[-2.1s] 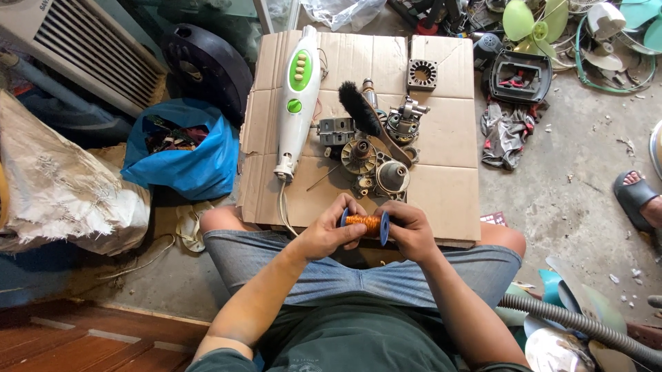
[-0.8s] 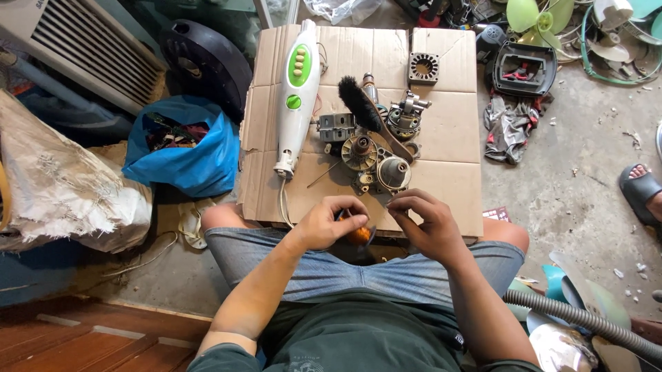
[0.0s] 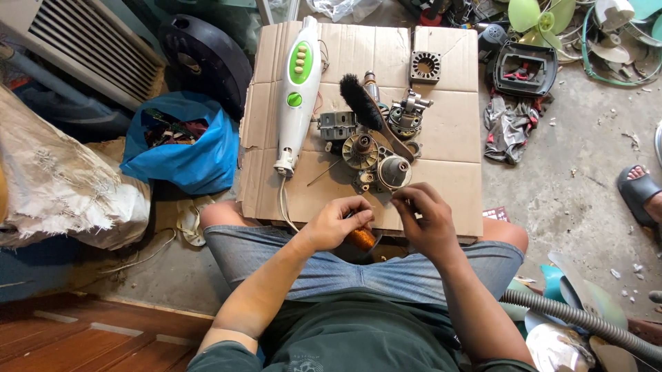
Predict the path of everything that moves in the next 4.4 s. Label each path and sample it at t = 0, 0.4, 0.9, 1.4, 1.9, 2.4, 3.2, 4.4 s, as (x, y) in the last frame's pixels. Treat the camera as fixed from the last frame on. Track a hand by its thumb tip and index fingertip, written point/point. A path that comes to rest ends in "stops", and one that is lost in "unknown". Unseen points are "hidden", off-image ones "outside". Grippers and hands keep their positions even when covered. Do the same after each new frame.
left hand: (372, 215)/(374, 219) (373, 214)/(376, 225) (376, 214)/(379, 224) (372, 213)/(375, 221) (367, 215)/(365, 187) (367, 214)/(374, 213) (362, 208)/(368, 209) (360, 208)/(367, 210)
right hand: (393, 198)/(392, 195) (398, 194)/(395, 194) (380, 219)/(379, 204) (420, 193)/(409, 188) (406, 196)/(395, 200) (437, 181)/(407, 194) (429, 188)/(421, 189) (466, 198)/(428, 213)

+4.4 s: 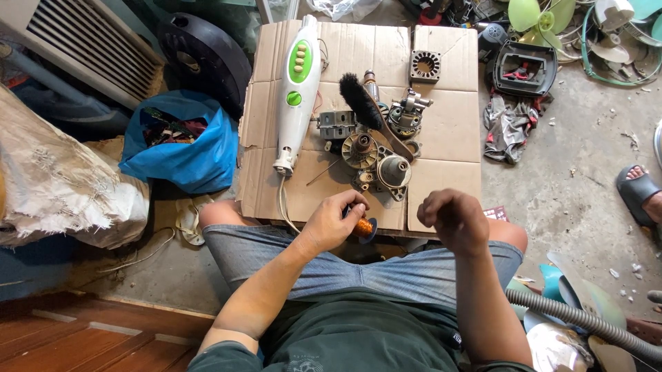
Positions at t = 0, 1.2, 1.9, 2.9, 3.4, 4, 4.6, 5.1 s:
blue spool of copper wire: (360, 224) (356, 217) (350, 209) (350, 212) (352, 212) (352, 215) (348, 214) (345, 213)
left hand: (361, 207)/(368, 210) (355, 199)/(363, 200) (347, 191)/(355, 193) (349, 193)/(356, 193) (350, 194)/(358, 195) (349, 201)/(355, 191) (344, 201)/(357, 198) (341, 197)/(352, 197)
right hand: (467, 198)/(429, 212) (436, 186)/(427, 194) (403, 233)/(405, 240) (434, 244)/(428, 252) (418, 208)/(421, 182) (465, 210)/(447, 190) (469, 219)/(441, 227) (406, 209)/(413, 215)

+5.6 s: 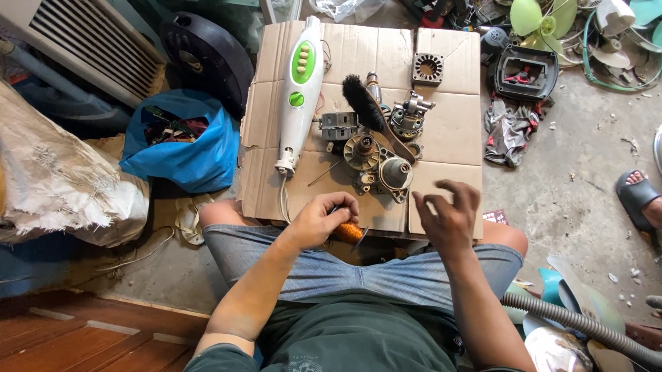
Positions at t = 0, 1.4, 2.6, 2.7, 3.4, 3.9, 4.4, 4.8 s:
blue spool of copper wire: (348, 231) (367, 208) (362, 228) (352, 199) (354, 198) (354, 183) (357, 182) (358, 173)
left hand: (350, 213)/(360, 215) (365, 224)/(361, 199) (353, 238)/(356, 215) (352, 212)/(341, 195) (357, 208)/(347, 189) (354, 195)/(346, 177) (347, 182)/(346, 172) (361, 183)/(351, 168)
right hand: (419, 192)/(428, 202) (370, 223)/(378, 230) (381, 223)/(379, 223) (378, 224)/(377, 225) (372, 225)/(371, 223) (363, 213)/(361, 211) (370, 194)/(368, 197) (369, 183)/(363, 186)

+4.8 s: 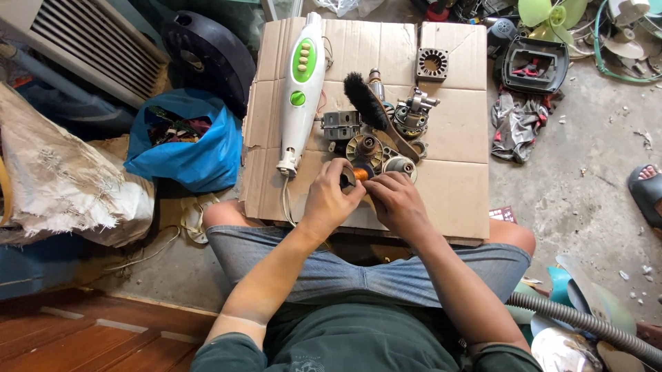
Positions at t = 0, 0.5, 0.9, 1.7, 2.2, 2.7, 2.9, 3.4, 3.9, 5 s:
blue spool of copper wire: (357, 176) (367, 194) (374, 175) (362, 136) (365, 134) (348, 140) (340, 156) (355, 208) (363, 208) (364, 213)
left hand: (359, 185)/(349, 170) (358, 193)/(360, 183) (364, 170)/(370, 165) (353, 136)/(353, 135) (356, 133)/(355, 130) (339, 139)/(340, 134) (331, 152)/(336, 145) (360, 192)/(363, 191) (361, 185)/(369, 183) (363, 192)/(368, 195)
right hand: (368, 186)/(361, 189) (377, 176)/(371, 174) (389, 146)/(380, 142) (380, 146)/(378, 144) (372, 158)/(371, 156) (373, 160)/(371, 158) (374, 159)/(373, 157) (371, 162)/(370, 162) (372, 171)/(365, 165) (373, 161)/(368, 161)

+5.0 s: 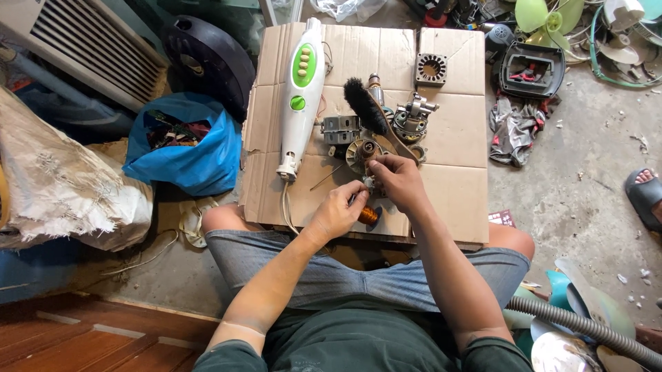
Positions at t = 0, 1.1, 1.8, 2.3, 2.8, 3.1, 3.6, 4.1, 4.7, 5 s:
blue spool of copper wire: (365, 215) (361, 240) (360, 229) (376, 227) (372, 242) (367, 250) (362, 221) (346, 189) (372, 254) (358, 211)
left hand: (364, 194)/(369, 196) (360, 222)/(364, 227) (353, 222)/(348, 221) (366, 232)/(373, 218) (360, 248)/(360, 236) (362, 238)/(359, 236) (353, 211)/(348, 213) (338, 188)/(325, 188) (366, 266)/(354, 249) (365, 219)/(347, 212)
right hand: (374, 162)/(370, 163) (392, 175)/(388, 179) (385, 188)/(386, 191) (388, 210)/(387, 211) (397, 191)/(389, 196) (405, 193)/(398, 198) (377, 247)/(374, 202) (374, 238)/(367, 240) (397, 219)/(392, 218) (375, 242)/(371, 245)

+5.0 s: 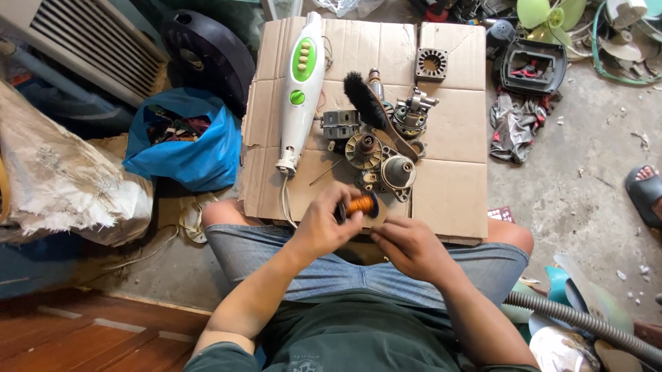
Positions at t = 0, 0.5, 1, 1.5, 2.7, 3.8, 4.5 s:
blue spool of copper wire: (358, 206) (358, 214) (364, 245) (362, 252) (374, 244) (362, 200) (367, 196)
left hand: (365, 214)/(347, 207) (359, 215)/(338, 209) (366, 237)/(353, 228) (369, 243)/(371, 237) (383, 242)/(383, 233) (363, 190)/(361, 193) (371, 193)/(370, 190)
right hand: (375, 236)/(371, 239) (381, 227)/(373, 229) (391, 213)/(381, 219) (390, 206)/(387, 203) (387, 201)/(382, 201) (382, 208)/(377, 213) (385, 205)/(386, 210)

